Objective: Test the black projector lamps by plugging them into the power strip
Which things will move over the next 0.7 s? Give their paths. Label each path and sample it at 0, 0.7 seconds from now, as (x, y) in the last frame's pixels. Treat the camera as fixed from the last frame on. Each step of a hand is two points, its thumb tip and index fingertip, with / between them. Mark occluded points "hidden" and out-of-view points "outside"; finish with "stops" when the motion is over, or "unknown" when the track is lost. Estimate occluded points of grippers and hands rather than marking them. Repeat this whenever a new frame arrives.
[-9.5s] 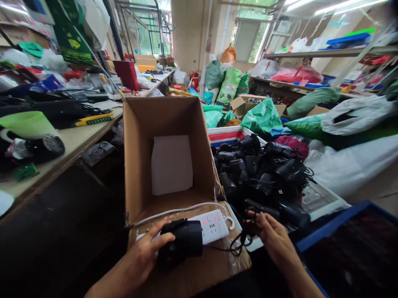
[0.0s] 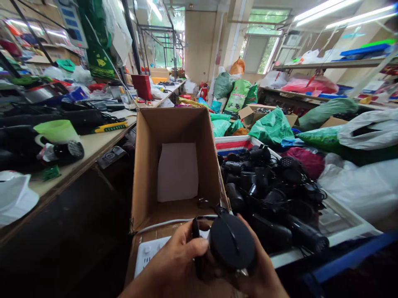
black projector lamp with cord: (225, 244) (183, 257)
left hand: (211, 242)/(216, 228) (166, 273)/(174, 246)
right hand: (229, 271)/(236, 219) (235, 218)/(232, 213)

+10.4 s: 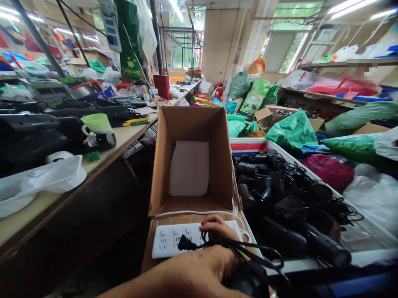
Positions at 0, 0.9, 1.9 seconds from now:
black projector lamp with cord: (248, 280) (210, 225) (197, 218)
left hand: outside/(273, 296) (200, 219)/(198, 215) (181, 226)/(180, 212)
right hand: (202, 235)/(203, 229) outside/(257, 269) (232, 230)/(229, 229)

